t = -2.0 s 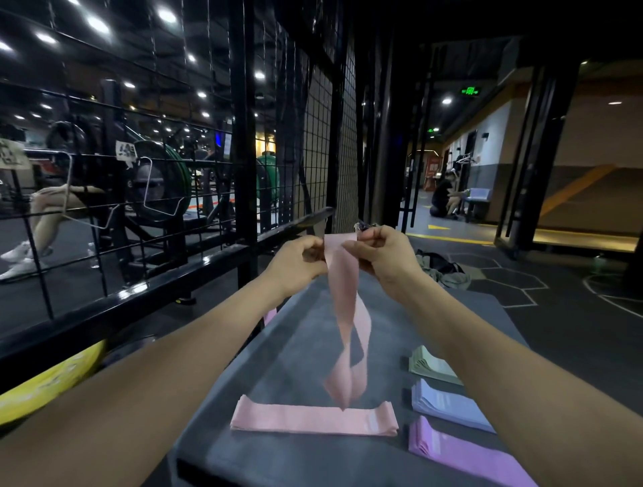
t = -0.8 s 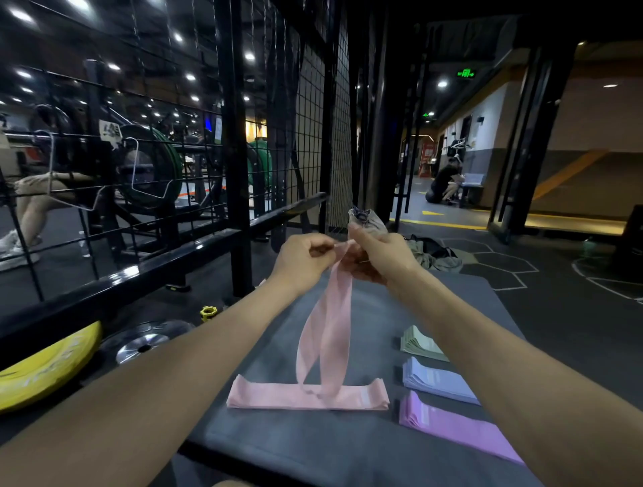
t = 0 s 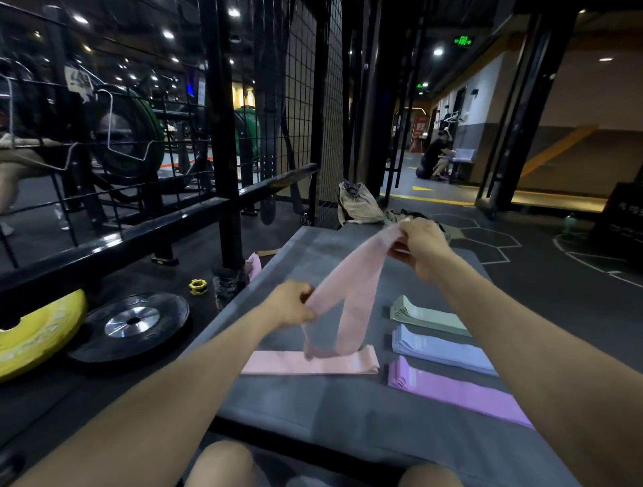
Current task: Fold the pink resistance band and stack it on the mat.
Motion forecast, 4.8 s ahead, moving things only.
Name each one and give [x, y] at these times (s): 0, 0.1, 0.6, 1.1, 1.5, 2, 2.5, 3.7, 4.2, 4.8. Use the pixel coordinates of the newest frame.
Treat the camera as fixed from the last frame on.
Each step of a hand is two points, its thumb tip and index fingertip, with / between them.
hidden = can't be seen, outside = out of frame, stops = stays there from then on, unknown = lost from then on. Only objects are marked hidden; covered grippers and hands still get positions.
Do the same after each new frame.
single pink resistance band: [350, 281] [352, 278] [348, 293] [329, 316] [308, 351] [302, 363] [300, 361] hidden hidden hidden
left hand: [312, 317]/[313, 309] [289, 317]/[292, 306] [284, 297]/[288, 301] [260, 326]/[261, 316] [232, 337]/[234, 329] [225, 341]/[231, 332] [241, 335]/[235, 327] [234, 341]/[222, 336] [227, 364]/[216, 370] [227, 353]/[221, 363]
right hand: [400, 230]/[393, 229] [407, 234]/[399, 239] [427, 285]/[427, 278] [400, 306]/[403, 309] [385, 335]/[388, 333] [377, 346]/[380, 348] [367, 346]/[373, 332] [274, 369]/[271, 352] [276, 369]/[269, 355] [301, 364]/[294, 358]

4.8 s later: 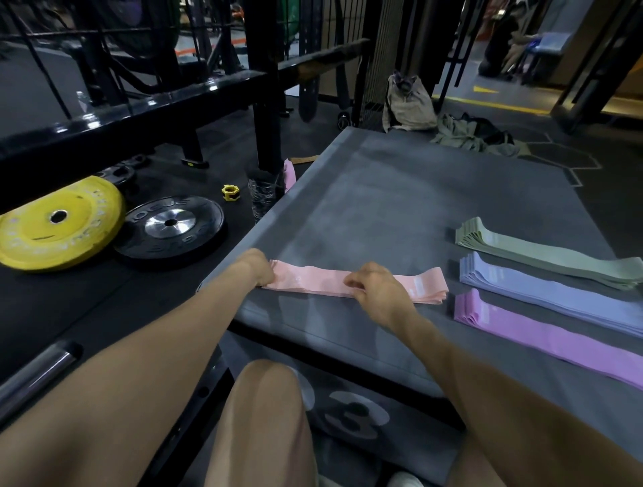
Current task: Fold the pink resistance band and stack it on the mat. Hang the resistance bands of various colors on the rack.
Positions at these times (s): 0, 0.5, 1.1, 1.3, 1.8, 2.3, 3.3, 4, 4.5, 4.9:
stack of pink resistance bands: [347, 283] [311, 276] [334, 279] [340, 280] [344, 279] [313, 273] [319, 274] stops
stack of purple resistance bands: [553, 339] [553, 339] [553, 339] [553, 339] [553, 339] [553, 339] [530, 332] [513, 322] [550, 337] [560, 340]
left hand: [270, 266]/[264, 275] [243, 243]/[232, 240] [350, 261]/[333, 255] [360, 271]/[341, 264] [346, 284]/[350, 275] [361, 269]/[356, 256] [463, 311]/[448, 306] [458, 293]/[462, 293] [593, 324]/[591, 323] [637, 360]/[614, 359]
right hand: [353, 286]/[345, 277] [346, 277]/[338, 272] [374, 273]/[368, 272] [378, 275]/[370, 274] [379, 281]/[368, 277] [402, 282]/[394, 274] [564, 343]/[552, 332] [557, 342]/[544, 325] [627, 355]/[614, 351] [637, 363]/[620, 361]

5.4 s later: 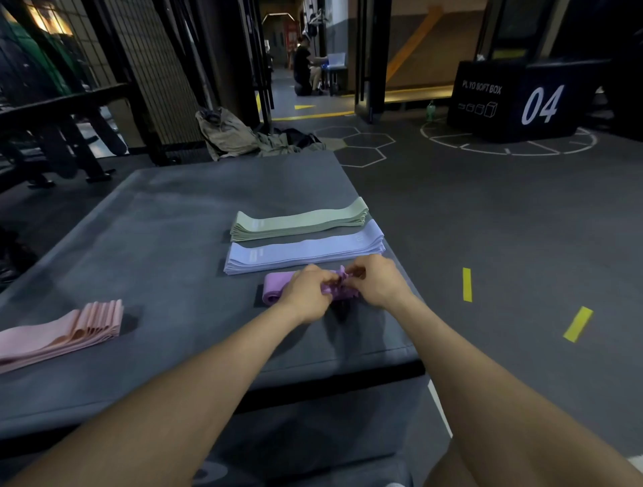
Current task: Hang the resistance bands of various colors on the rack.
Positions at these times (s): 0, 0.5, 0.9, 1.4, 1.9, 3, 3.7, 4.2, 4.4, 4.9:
stack of purple resistance bands: [327, 286] [310, 290] stops
stack of blue resistance bands: [304, 251] [304, 251] [304, 251] [303, 252] [304, 252] [303, 248] [306, 251] [306, 254] [294, 260] [294, 260]
left hand: [328, 293]/[338, 277] [297, 268]/[308, 262] [250, 244]/[250, 239] [240, 261]/[227, 267] [242, 260]/[238, 257] [313, 219]/[302, 224] [280, 249]/[289, 240] [283, 244]/[288, 238] [273, 230]/[280, 225] [240, 221]/[229, 218]
right hand: [346, 276]/[347, 274] [335, 255]/[330, 245] [310, 246]/[307, 241] [318, 250]/[311, 247] [317, 250]/[311, 246] [315, 213]/[312, 224] [327, 235]/[335, 230] [319, 233]/[317, 238] [309, 220]/[305, 218] [289, 217]/[282, 216]

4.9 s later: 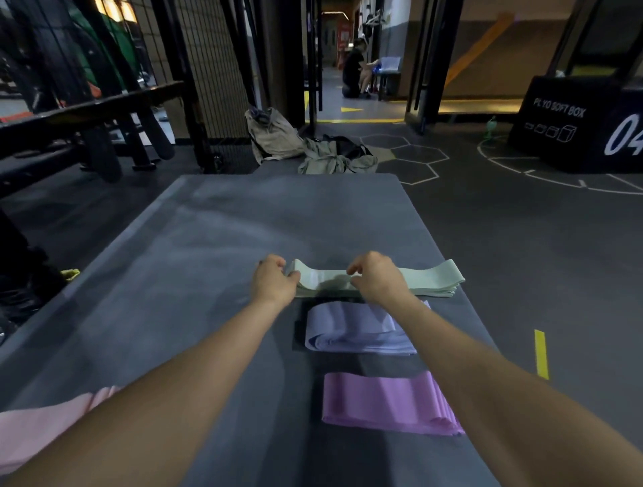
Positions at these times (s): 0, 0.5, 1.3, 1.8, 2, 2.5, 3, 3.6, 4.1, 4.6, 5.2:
stack of green resistance bands: [367, 280] [364, 282] [364, 280] [302, 275] [275, 275] [317, 271] [329, 279] [318, 271] [318, 273] [323, 271] [317, 274]
left hand: [295, 271]/[282, 264] [294, 281]/[288, 281] [295, 272]/[289, 271] [234, 232]/[225, 234] [220, 222]/[212, 224] [328, 231]/[315, 228] [337, 264]/[335, 249] [289, 283]/[288, 259] [286, 285]/[287, 262] [283, 282]/[272, 255] [288, 274]/[280, 255]
right hand: [359, 277]/[348, 271] [362, 280]/[348, 278] [359, 279]/[347, 277] [311, 266]/[304, 259] [287, 254]/[286, 249] [329, 227]/[325, 238] [327, 242]/[345, 258] [338, 252]/[356, 258] [337, 249]/[357, 244] [295, 277]/[288, 256] [308, 295]/[302, 274]

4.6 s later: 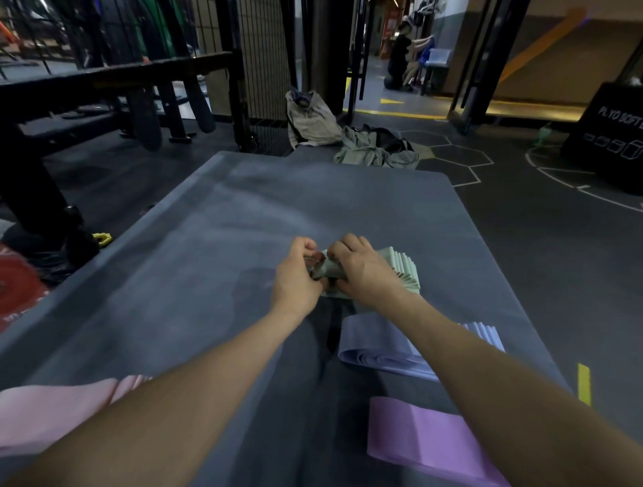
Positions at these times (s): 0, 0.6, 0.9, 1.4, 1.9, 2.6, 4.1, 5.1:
stack of green resistance bands: [367, 273] [358, 275] [369, 263] [302, 172] hidden hidden hidden hidden
left hand: [324, 281]/[316, 250] [331, 272]/[325, 251] [360, 255]/[336, 224] [278, 187]/[267, 159] outside unknown
right hand: [339, 277]/[333, 253] [351, 299]/[347, 276] [371, 257]/[365, 236] [318, 121]/[323, 107] outside outside unknown

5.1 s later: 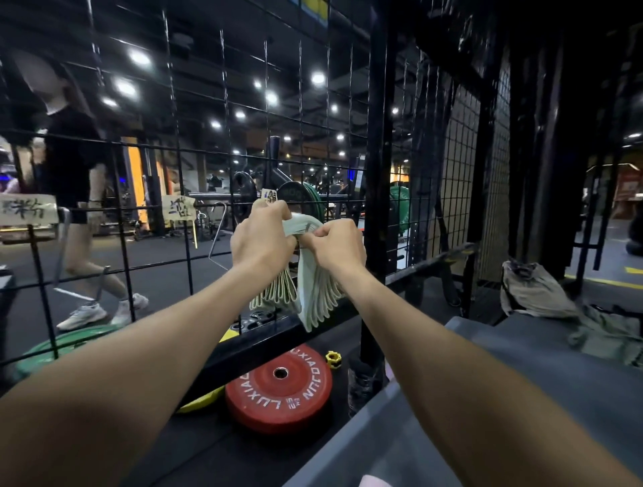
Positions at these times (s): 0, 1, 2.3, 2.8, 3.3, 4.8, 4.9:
stack of green resistance bands: [301, 266] [303, 282] [300, 278] [298, 278] [284, 294] hidden hidden
left hand: [288, 232]/[287, 214] [286, 253]/[289, 230] [296, 274]/[282, 244] [293, 298]/[278, 250] [370, 376]/[376, 335] outside outside
right hand: [298, 234]/[308, 250] [304, 257]/[303, 238] [318, 277]/[311, 252] [318, 288]/[318, 258] [407, 368]/[408, 333] outside outside

